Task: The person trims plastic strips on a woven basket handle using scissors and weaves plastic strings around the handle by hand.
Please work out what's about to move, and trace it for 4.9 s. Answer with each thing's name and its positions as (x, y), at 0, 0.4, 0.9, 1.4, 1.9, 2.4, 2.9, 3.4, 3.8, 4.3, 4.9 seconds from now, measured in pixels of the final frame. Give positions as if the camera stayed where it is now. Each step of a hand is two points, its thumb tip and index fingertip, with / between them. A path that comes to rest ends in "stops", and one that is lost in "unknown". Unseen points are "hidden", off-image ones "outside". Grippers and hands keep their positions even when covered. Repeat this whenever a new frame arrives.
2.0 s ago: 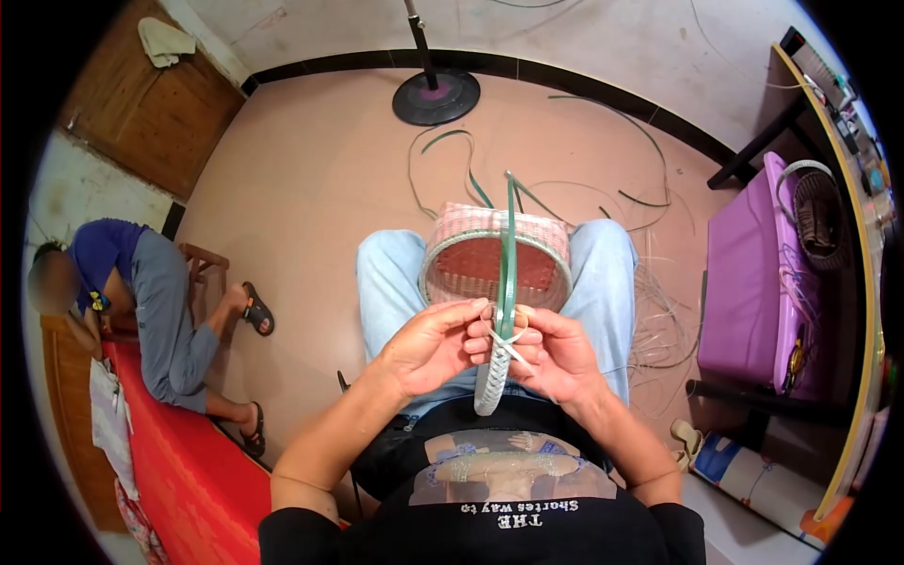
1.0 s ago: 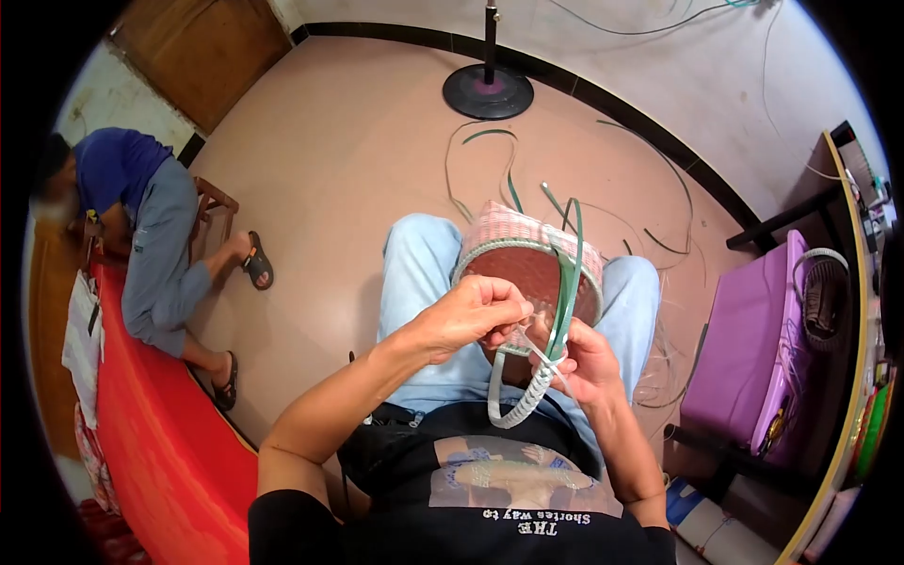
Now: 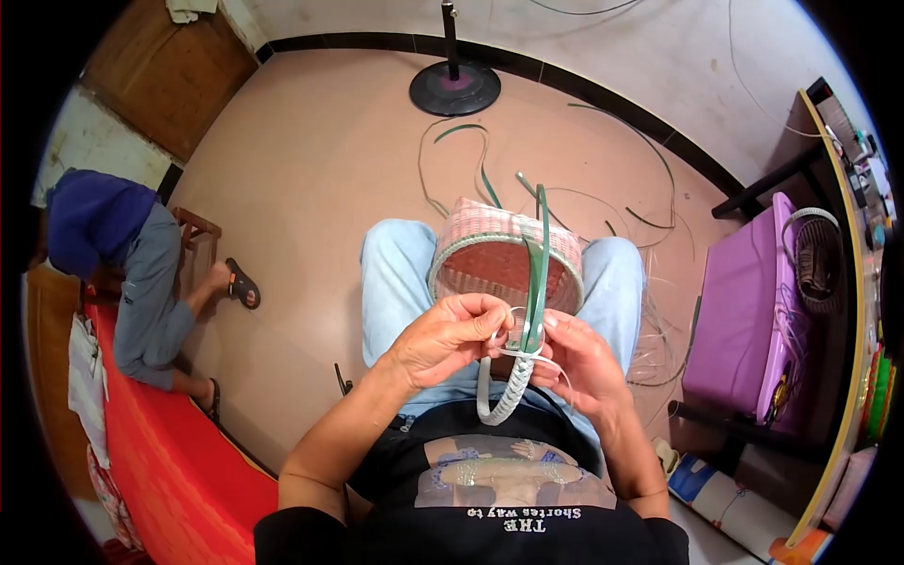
pink woven basket with green and white handle: (506, 271) (508, 278) (509, 286) (518, 289) (524, 291) (529, 292) (528, 288) (525, 287) (527, 292) (521, 295) (515, 292)
long white plastic weaving strip: (534, 356) (536, 364) (547, 373) (536, 390) (557, 407) (554, 423) (535, 377) (526, 383) (541, 370) (539, 320) (509, 284)
left hand: (497, 310)/(509, 322) (500, 311)/(510, 317) (502, 335)/(517, 332) (516, 340)/(536, 326) (529, 360)/(547, 350) (514, 363)/(537, 368) (518, 371)/(535, 375) (512, 369)/(525, 377) (529, 376)/(534, 383) (515, 356)/(525, 379) (510, 346)/(533, 370)
right hand: (550, 317)/(538, 334) (552, 383)/(555, 377) (580, 396)/(579, 397) (554, 389)/(544, 415) (589, 452)/(603, 464) (588, 428)/(582, 433) (547, 374)/(555, 400) (540, 382)/(561, 403) (561, 357)/(586, 383) (567, 298)/(565, 299) (546, 332)/(528, 339)

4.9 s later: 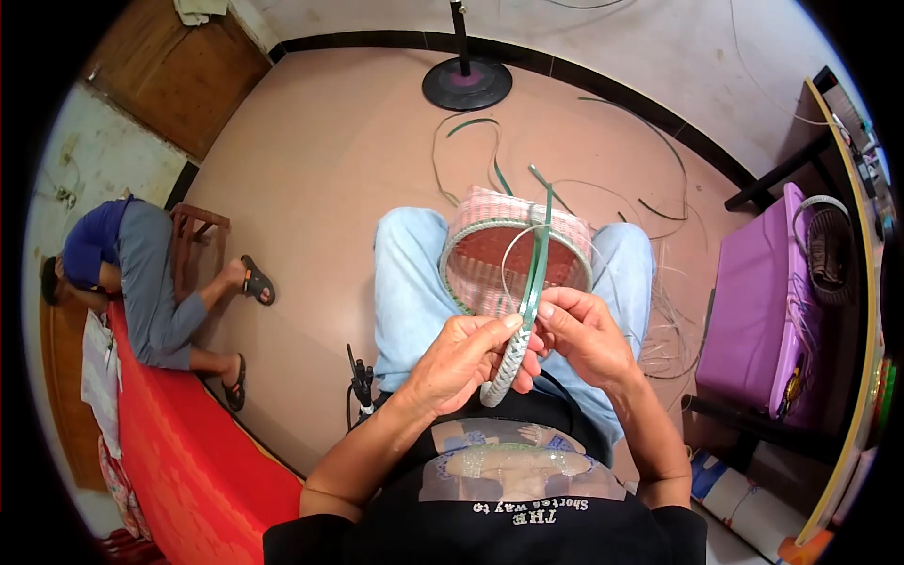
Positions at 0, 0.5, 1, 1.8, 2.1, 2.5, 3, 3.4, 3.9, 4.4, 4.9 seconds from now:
pink woven basket with green and white handle: (517, 264) (518, 264) (522, 264) (532, 264) (534, 262) (541, 262) (551, 261) (553, 269) (562, 272) (564, 271) (574, 272)
long white plastic weaving strip: (511, 257) (592, 379) (578, 392) (578, 384) (573, 384) (567, 357) (570, 359) (562, 374) (567, 378) (566, 284) (596, 244)
left hand: (512, 317)/(535, 342) (512, 322)/(543, 339) (511, 328)/(526, 332) (522, 326)/(532, 306) (527, 320)/(531, 299) (530, 319)/(531, 286) (549, 271)/(527, 283) (539, 282)/(521, 285) (535, 286)/(526, 282) (552, 284)/(553, 272) (569, 302)/(574, 298)
right hand: (548, 304)/(531, 312) (556, 335)/(541, 324) (540, 345)/(544, 352) (543, 328)/(548, 328) (555, 353)/(552, 342) (549, 321)/(559, 309) (551, 326)/(558, 303) (536, 318)/(540, 308) (557, 342)/(561, 315) (561, 274)/(561, 284) (605, 191)/(601, 201)

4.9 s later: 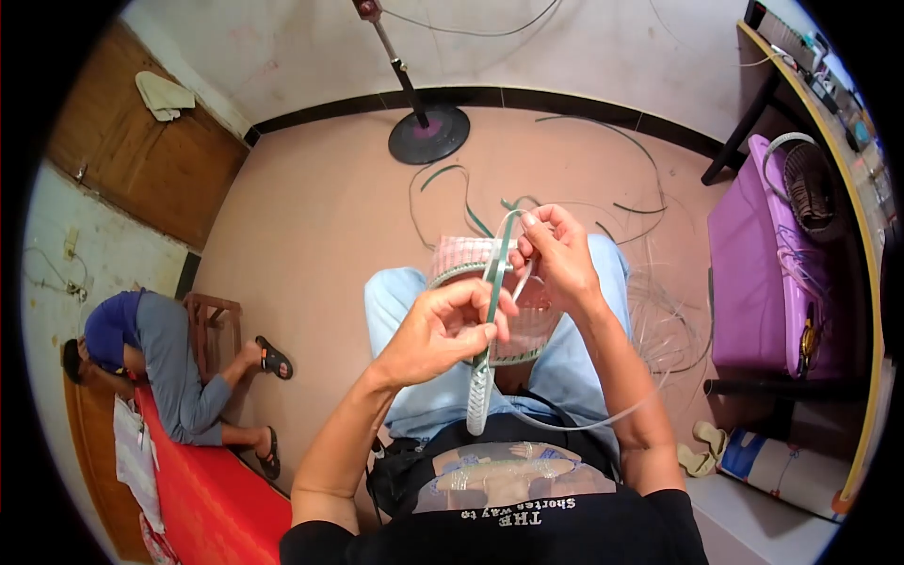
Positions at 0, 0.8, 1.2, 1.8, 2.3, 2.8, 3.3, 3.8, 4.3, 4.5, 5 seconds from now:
pink woven basket with green and white handle: (494, 302) (489, 308) (474, 309) (464, 302) (469, 299) (470, 295) (466, 295) (462, 293) (464, 294) (469, 295) (472, 298)
long white plastic weaving strip: (530, 268) (538, 392) (567, 397) (576, 364) (489, 359) (492, 366) (491, 366) (487, 360) (486, 363) (491, 366) (498, 378)
left hand: (495, 329)/(499, 325) (456, 334)/(473, 323) (474, 364)/(492, 368) (473, 361)/(484, 337) (477, 365)/(486, 352) (483, 374)/(487, 345) (462, 349)/(473, 340) (464, 342)/(471, 351) (464, 341)/(471, 350) (478, 360)/(492, 348) (483, 369)/(496, 367)
right hand: (526, 218)/(526, 228) (522, 348)/(512, 376) (592, 407)/(591, 426) (644, 457)/(645, 467) (497, 358)/(500, 357) (507, 372)/(507, 378) (505, 373)/(504, 377) (497, 368)/(497, 362) (496, 360)/(494, 378) (502, 366)/(498, 385) (520, 382)/(515, 399)

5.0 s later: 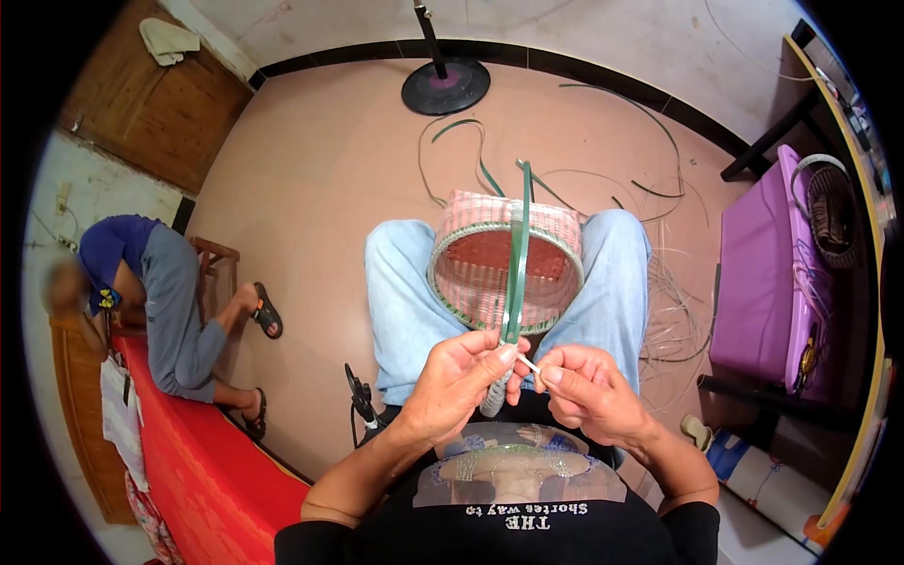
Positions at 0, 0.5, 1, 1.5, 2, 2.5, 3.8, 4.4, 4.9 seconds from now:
pink woven basket with green and white handle: (506, 267) (511, 270) (509, 274) (502, 283) (494, 278) (487, 273) (501, 272) stops
long white plastic weaving strip: (528, 363) (536, 367) (539, 371) (549, 303) (478, 239) (593, 310) (562, 266) (564, 293) (541, 282)
left hand: (512, 351)/(524, 349) (510, 345)/(523, 355) (515, 354)/(527, 351) (506, 337)/(513, 356) (487, 320)/(518, 338) (480, 318)/(512, 336) (492, 318)/(527, 322) (476, 323)/(493, 299) (505, 297)/(505, 256)
right hand: (553, 369)/(545, 388) (570, 374)/(561, 394) (573, 376)/(565, 400) (583, 297)/(580, 294) (521, 305)/(503, 312) (675, 300)/(681, 303) (544, 275)/(526, 292) (622, 291)/(602, 300) (553, 268)/(540, 295)

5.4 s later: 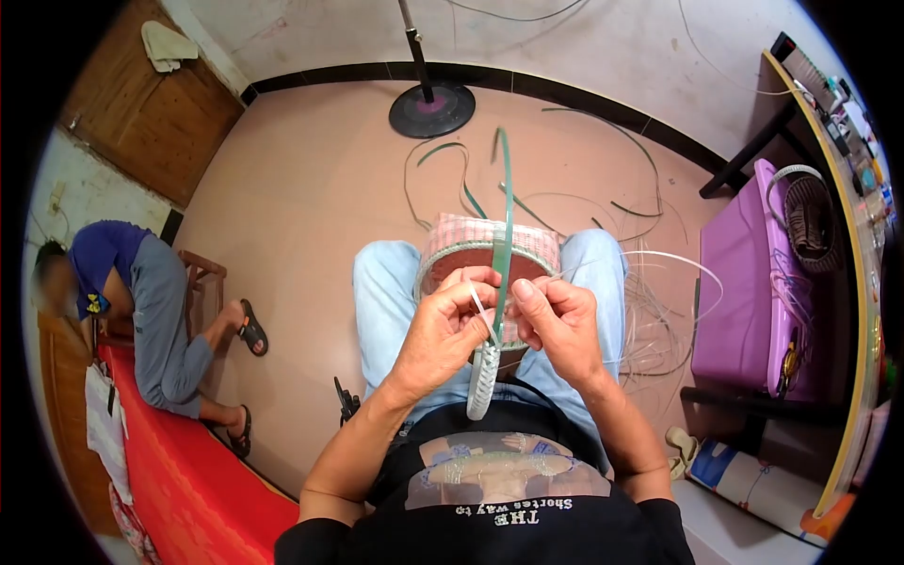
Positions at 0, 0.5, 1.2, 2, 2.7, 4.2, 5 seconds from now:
pink woven basket with green and white handle: (489, 285) (484, 290) (494, 293) (487, 290) (502, 282) (476, 277) (469, 284)
long white plastic weaving strip: (514, 294) (449, 329) (285, 412) (408, 378) (354, 364) (468, 359) (448, 406)
left hand: (496, 316)/(503, 303) (407, 346)/(425, 355) (155, 428)/(166, 447) (234, 346)/(239, 333) (240, 375)/(237, 374) (459, 355)/(436, 375) (467, 327)/(472, 354)
right hand: (523, 286)/(516, 313) (472, 368)/(469, 342) (490, 363)/(485, 337) (480, 365)/(479, 348) (484, 366)/(481, 348) (488, 350)/(489, 358) (470, 365)/(470, 358)

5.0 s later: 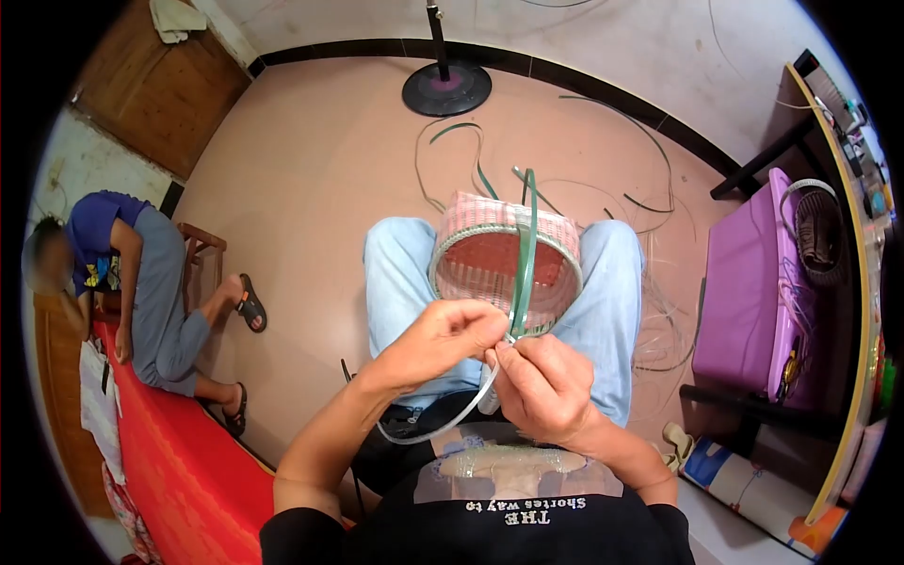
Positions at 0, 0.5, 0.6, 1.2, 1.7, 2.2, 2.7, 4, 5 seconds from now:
long white plastic weaving strip: (477, 398) (532, 373) (544, 363) (576, 349) (624, 284) (650, 390) (645, 352) (507, 173) (539, 181)
left hand: (501, 315)/(504, 343) (513, 325)/(521, 343) (514, 324)/(523, 343) (504, 331)/(525, 344) (510, 329)/(519, 328) (510, 326)/(511, 308) (479, 302)/(494, 295) (479, 272)/(494, 273) (509, 281)/(515, 294)
right hand: (502, 355)/(506, 348) (533, 333)/(539, 336) (538, 323)/(542, 332) (513, 311)/(510, 316) (674, 273)/(655, 270) (723, 326)/(710, 326) (760, 382)/(751, 386) (597, 340)/(615, 301) (536, 278)/(517, 263)

